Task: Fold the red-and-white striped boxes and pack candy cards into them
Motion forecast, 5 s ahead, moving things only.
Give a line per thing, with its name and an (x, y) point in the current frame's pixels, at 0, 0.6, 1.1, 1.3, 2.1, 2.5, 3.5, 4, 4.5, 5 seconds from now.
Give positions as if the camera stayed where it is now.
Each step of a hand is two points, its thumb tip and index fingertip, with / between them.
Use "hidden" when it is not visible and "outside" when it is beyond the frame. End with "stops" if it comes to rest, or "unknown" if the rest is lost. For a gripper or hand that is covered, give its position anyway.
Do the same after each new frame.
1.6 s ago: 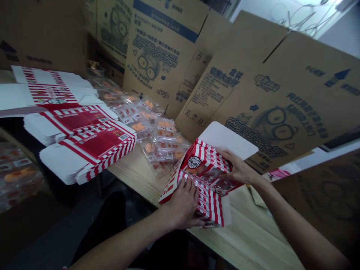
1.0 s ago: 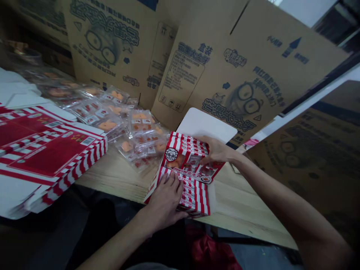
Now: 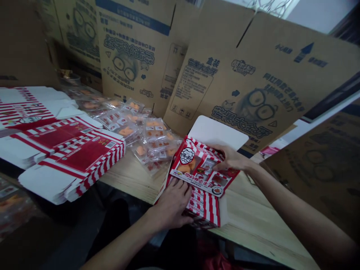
large red-and-white striped box with lid: (198, 187) (197, 186) (198, 187) (198, 190) (198, 188) (196, 188) (194, 188) (196, 190) stops
bunch of small striped candy boxes: (204, 167) (202, 164) (201, 167) (200, 168) (201, 171) (196, 172) (197, 174) (199, 174) hidden hidden
left hand: (194, 221)/(194, 188) (191, 222)/(192, 189) (190, 221)/(192, 188) (190, 222)/(193, 190) (193, 223)/(192, 189) (192, 227)/(194, 193) (185, 176)/(181, 164) (184, 173)/(184, 151) (179, 188)/(183, 175) (174, 213)/(187, 192)
right hand: (213, 169)/(203, 146) (212, 167)/(206, 144) (210, 183)/(206, 153) (210, 186)/(206, 152) (184, 173)/(183, 147) (184, 173)/(184, 158) (215, 185)/(211, 171) (217, 185)/(215, 170) (214, 196)/(210, 181) (203, 222)/(205, 197)

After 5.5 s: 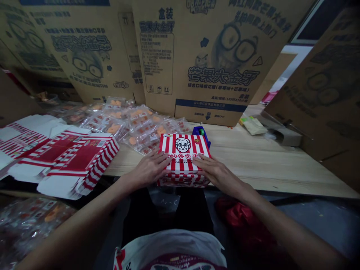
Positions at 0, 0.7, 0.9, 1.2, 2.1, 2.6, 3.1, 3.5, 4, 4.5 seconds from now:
left hand: (168, 171)/(172, 162) (169, 179)/(177, 165) (167, 178)/(175, 164) (174, 181)/(179, 167) (176, 173)/(181, 169) (177, 173)/(180, 169) (176, 174)/(181, 168) (177, 175)/(181, 168) (188, 176)/(180, 168) (186, 174)/(180, 169)
right hand: (200, 171)/(190, 162) (206, 175)/(196, 164) (207, 175)/(198, 164) (204, 182)/(198, 172) (206, 139)/(205, 143) unknown

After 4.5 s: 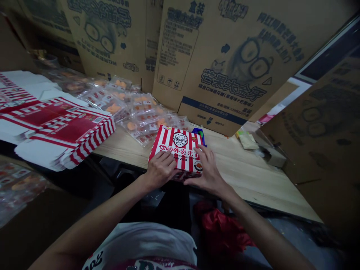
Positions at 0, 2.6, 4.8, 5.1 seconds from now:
blue tape dispenser: (199, 136) (199, 136) (208, 138) (208, 138)
left hand: (180, 169)/(176, 163) outside/(199, 256) unknown

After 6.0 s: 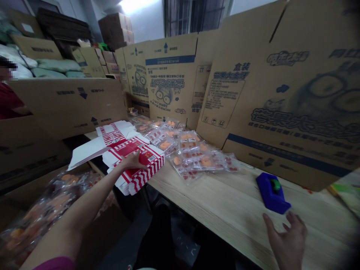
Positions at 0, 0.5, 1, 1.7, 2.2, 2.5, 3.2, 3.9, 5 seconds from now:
small red-and-white striped box: (138, 163) (137, 158) (172, 181) (182, 181) (188, 196) (178, 204) (215, 224) (239, 220) (207, 228)
left hand: (148, 168)/(141, 152) (144, 167)/(138, 146) (174, 201)/(182, 169) (167, 183)/(163, 175) (174, 181)/(167, 164) (183, 187)/(183, 191) (212, 219)/(207, 211) (230, 216)/(226, 221) (203, 190)/(201, 196)
right hand: (263, 212)/(288, 208) (220, 196)/(224, 189) (212, 179)/(215, 171) (198, 181)/(200, 181) (202, 186)/(200, 185) (206, 181)/(202, 173) (230, 205)/(228, 207) (253, 218)/(245, 223) (229, 204)/(227, 202)

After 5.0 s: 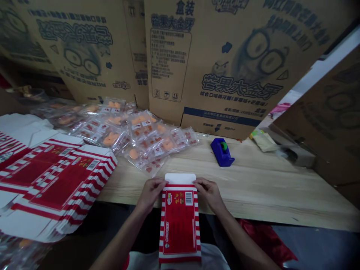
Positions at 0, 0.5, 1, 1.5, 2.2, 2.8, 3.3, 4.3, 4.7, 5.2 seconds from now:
small red-and-white striped box: (180, 219) (188, 226) (190, 227) (191, 230) (192, 231) (195, 218) (190, 210) (183, 235) (171, 218) (180, 195)
left hand: (169, 182)/(168, 187) (177, 189)/(175, 192) (181, 190)/(180, 192) (184, 194)/(184, 189) (188, 195)/(184, 195) (190, 191)/(186, 189) (187, 173)/(182, 172) (200, 203)/(198, 201) (175, 184)/(175, 185) (173, 201)/(172, 181)
right hand: (195, 183)/(193, 181) (199, 189)/(197, 191) (199, 190)/(199, 190) (204, 194)/(203, 190) (207, 199)/(205, 195) (229, 152)/(228, 155) (232, 165)/(230, 168) (203, 204)/(190, 200) (178, 189)/(187, 188) (175, 176)/(176, 177)

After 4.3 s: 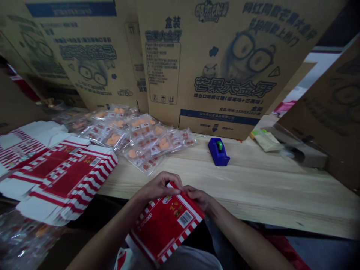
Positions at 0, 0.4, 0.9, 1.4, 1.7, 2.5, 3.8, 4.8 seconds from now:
small red-and-white striped box: (166, 225) (158, 211) (171, 191) (170, 186) (176, 198) (161, 198) (165, 197) (162, 201)
clear candy card packet: (143, 127) (143, 127) (143, 127) (142, 131) (149, 127) (213, 189) (199, 185) (197, 185)
left hand: (182, 195)/(182, 194) (162, 178)/(163, 180) (165, 198)/(165, 179) (181, 192)/(187, 178) (179, 208)/(182, 181) (167, 215)/(169, 183) (175, 211)/(173, 180) (175, 214)/(174, 183)
right hand: (189, 199)/(179, 196) (167, 185)/(177, 184) (167, 173)/(169, 175) (140, 118)/(143, 120) (161, 118)/(163, 118) (206, 170)/(205, 171) (214, 174)/(215, 167) (208, 169)/(204, 162)

